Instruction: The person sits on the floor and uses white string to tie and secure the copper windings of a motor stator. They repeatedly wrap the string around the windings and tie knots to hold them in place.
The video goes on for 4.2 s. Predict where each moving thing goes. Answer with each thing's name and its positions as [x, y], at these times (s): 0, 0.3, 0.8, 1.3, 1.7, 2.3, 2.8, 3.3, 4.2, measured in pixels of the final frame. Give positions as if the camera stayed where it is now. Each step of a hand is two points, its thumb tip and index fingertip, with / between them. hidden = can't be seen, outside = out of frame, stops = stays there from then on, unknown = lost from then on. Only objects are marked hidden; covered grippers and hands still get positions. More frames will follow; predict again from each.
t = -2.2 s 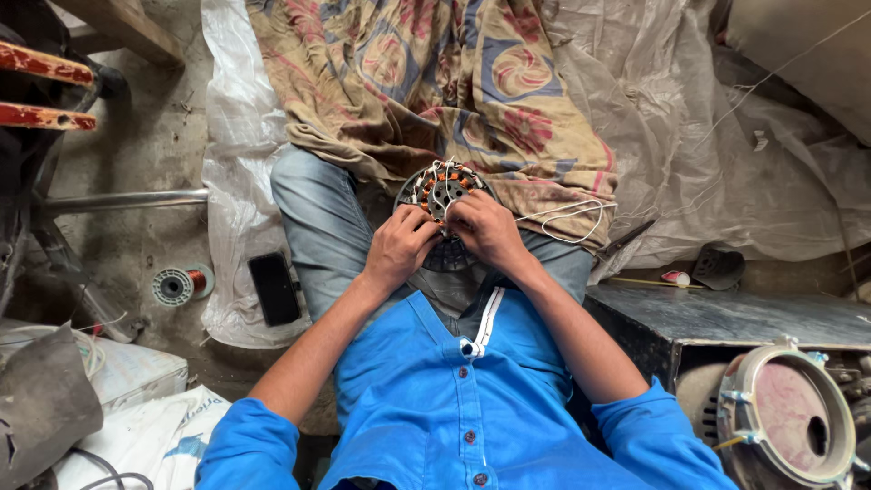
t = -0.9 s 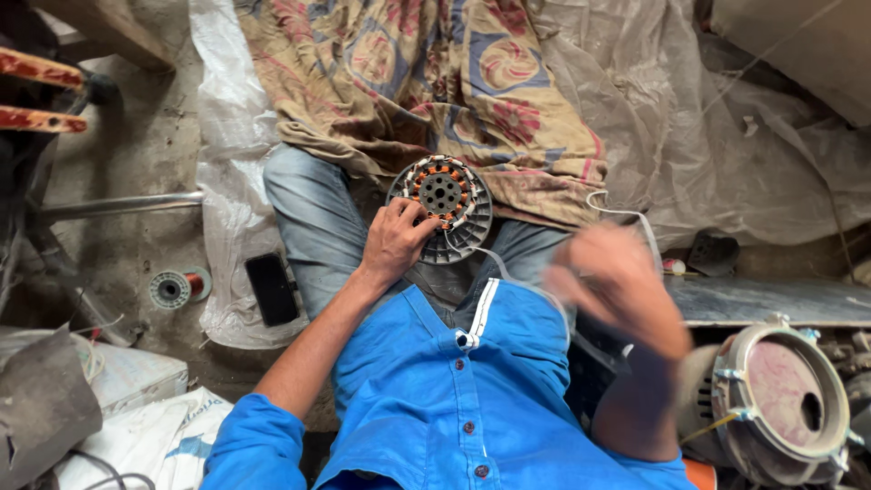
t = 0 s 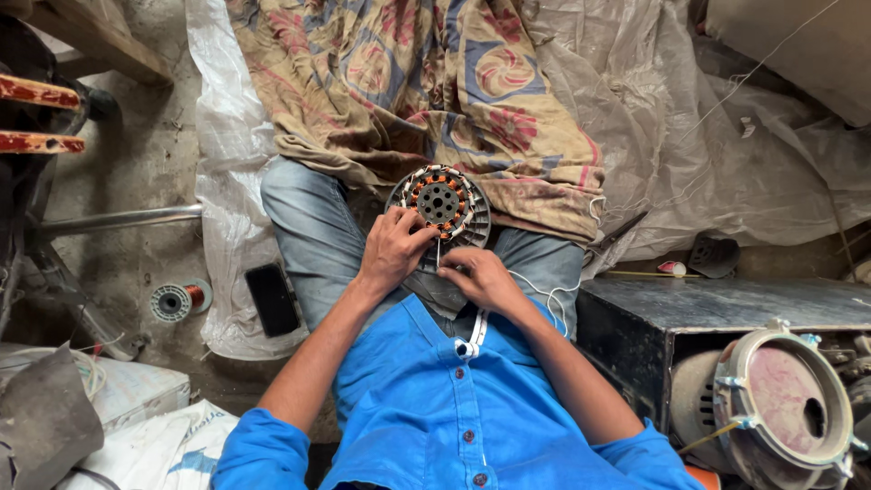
white string: [524, 282] [525, 280] [532, 286] [536, 290] [528, 283] [532, 267] [470, 276] [357, 226] [406, 180]
left hand: [428, 244]/[434, 231] [422, 243]/[440, 229] [418, 247]/[439, 238] [417, 244]/[434, 228] [417, 238]/[433, 226] [451, 280]/[456, 266] [442, 307]/[449, 304] [263, 238]/[220, 212] [417, 278]/[417, 235]
right hand: [440, 273]/[444, 269] [442, 278]/[441, 277] [443, 281]/[437, 275] [441, 285]/[439, 278] [441, 284]/[440, 278] [631, 272]/[617, 272] [462, 296]/[466, 285] [503, 215]/[502, 204] [433, 251]/[440, 241]

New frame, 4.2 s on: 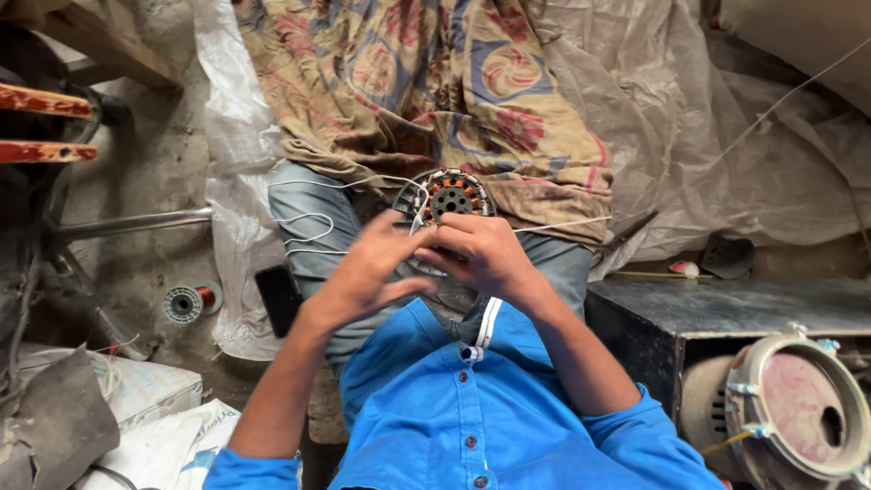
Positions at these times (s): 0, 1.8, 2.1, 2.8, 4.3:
white string: [401, 184] [334, 195] [317, 213] [317, 224] [317, 217]
left hand: [417, 280]/[414, 238] [137, 189]/[145, 180] [308, 210]/[260, 178] [446, 276]/[460, 274] [448, 248]/[444, 240]
right hand: [431, 253]/[437, 243] [554, 208]/[556, 198] [490, 239]/[490, 230] [457, 252]/[449, 248] [467, 245]/[468, 239]

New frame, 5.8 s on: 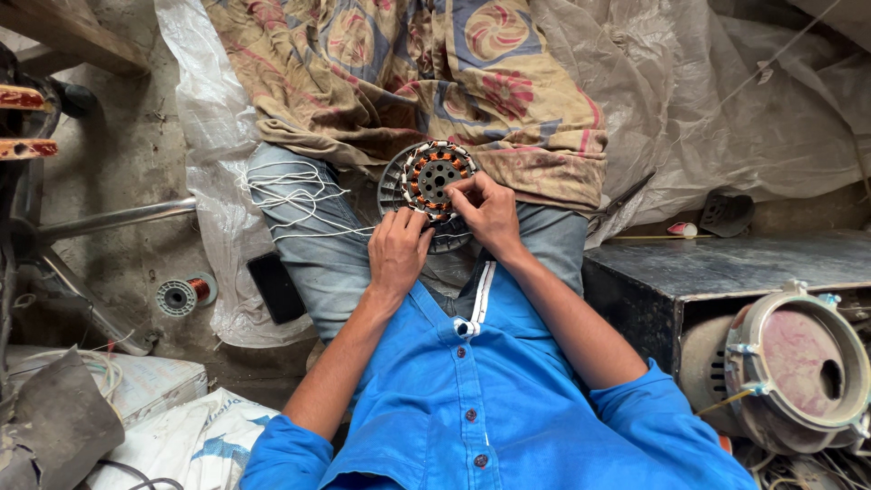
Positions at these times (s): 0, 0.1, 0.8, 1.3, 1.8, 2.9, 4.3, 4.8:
white string: [302, 199] [301, 197] [301, 199] [300, 198] [304, 201] [303, 199] [430, 220] [431, 220]
left hand: [432, 233]/[424, 219] [432, 232]/[425, 220] [433, 232]/[424, 221] [435, 230]/[443, 224] [433, 234]/[438, 227] [440, 234]/[433, 233] [409, 251]/[407, 228] [411, 229]/[415, 213]
right hand: [452, 191]/[456, 190] [452, 192]/[454, 191] [444, 197]/[452, 193] [441, 202]/[447, 196] [443, 203]/[448, 195] [447, 207]/[446, 193] [730, 165]/[723, 148] [466, 245]/[482, 228]

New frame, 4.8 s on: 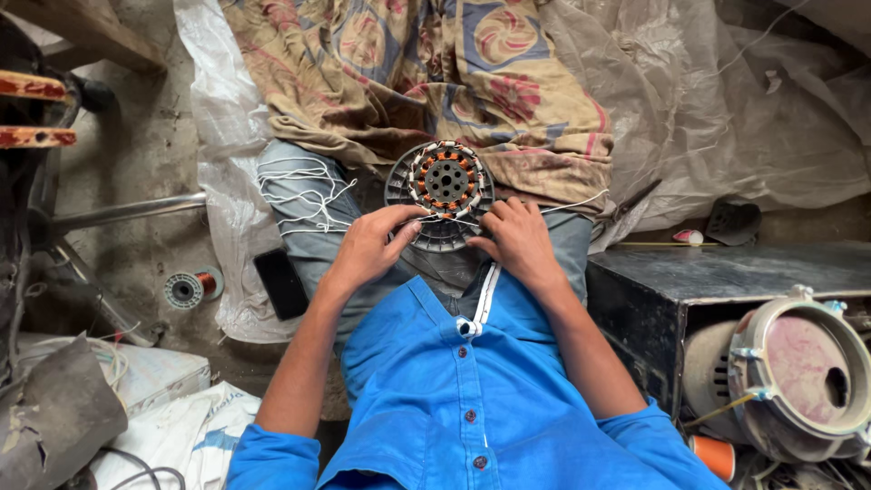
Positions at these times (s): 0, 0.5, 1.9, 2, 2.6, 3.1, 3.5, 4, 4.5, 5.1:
white string: [435, 218] [471, 212] [439, 221] [440, 219] [435, 221] [453, 216] [476, 218] [464, 213] [454, 222] [487, 206]
left hand: [416, 226]/[420, 210] [391, 219]/[391, 204] [399, 233]/[390, 232] [403, 219]/[400, 221] [413, 218]/[412, 223] [418, 230]/[414, 224] [419, 231]/[421, 216] [416, 228]/[418, 213] [417, 229]/[417, 216] [422, 229]/[426, 222]
right hand: [470, 244]/[486, 227] [756, 157]/[736, 153] [580, 173]/[578, 150] [478, 233]/[493, 206] [456, 238]/[463, 222] [518, 202]/[525, 197] [570, 171]/[581, 155] [534, 204]/[529, 200] [470, 238]/[489, 219] [625, 129]/[642, 110]

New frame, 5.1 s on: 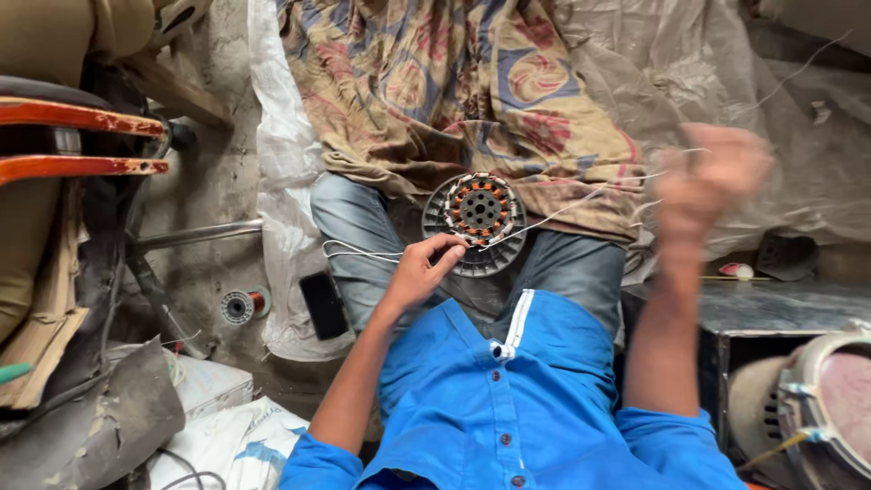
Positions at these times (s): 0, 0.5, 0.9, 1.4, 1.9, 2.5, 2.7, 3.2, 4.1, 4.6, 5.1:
white string: [524, 230] [508, 247] [536, 250] [552, 245] [491, 235] [480, 214] [474, 206] [476, 205] [532, 292] [594, 287] [597, 287]
left hand: [461, 250]/[465, 244] [458, 252]/[460, 242] [462, 245]/[476, 241] [470, 213]/[484, 209] [456, 173]/[453, 144] [469, 244]/[480, 231] stops
right hand: [664, 160]/[682, 143] [551, 260]/[543, 250] [556, 236]/[576, 209] [484, 256]/[485, 242] [493, 252]/[491, 243] [491, 237]/[491, 230] [492, 229]/[491, 222] [489, 223]/[490, 216] [528, 309]/[544, 295] [483, 264]/[489, 259] [477, 258]/[481, 249]

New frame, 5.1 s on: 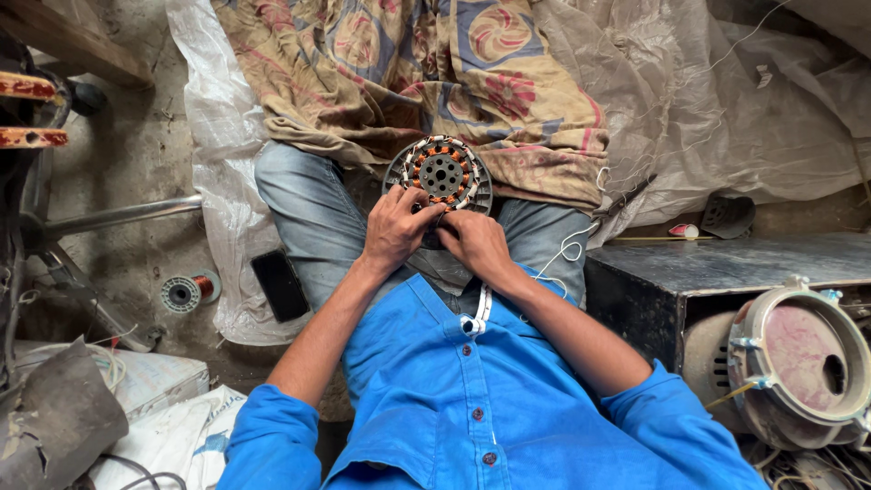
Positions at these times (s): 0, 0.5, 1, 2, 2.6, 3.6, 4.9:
white string: [558, 256] [556, 256] [553, 262] [495, 226] [390, 181] [358, 186] [347, 161]
left hand: [428, 219]/[442, 203] [427, 214]/[439, 201] [425, 214]/[436, 203] [440, 266]/[435, 227] [295, 186]/[260, 160] [417, 218]/[427, 201] [423, 213]/[430, 208]
right hand: [438, 234]/[442, 224] [452, 229]/[442, 230] [447, 247]/[437, 239] [506, 226]/[505, 222] [484, 193]/[489, 185] [439, 210]/[441, 202] [471, 200]/[474, 193]

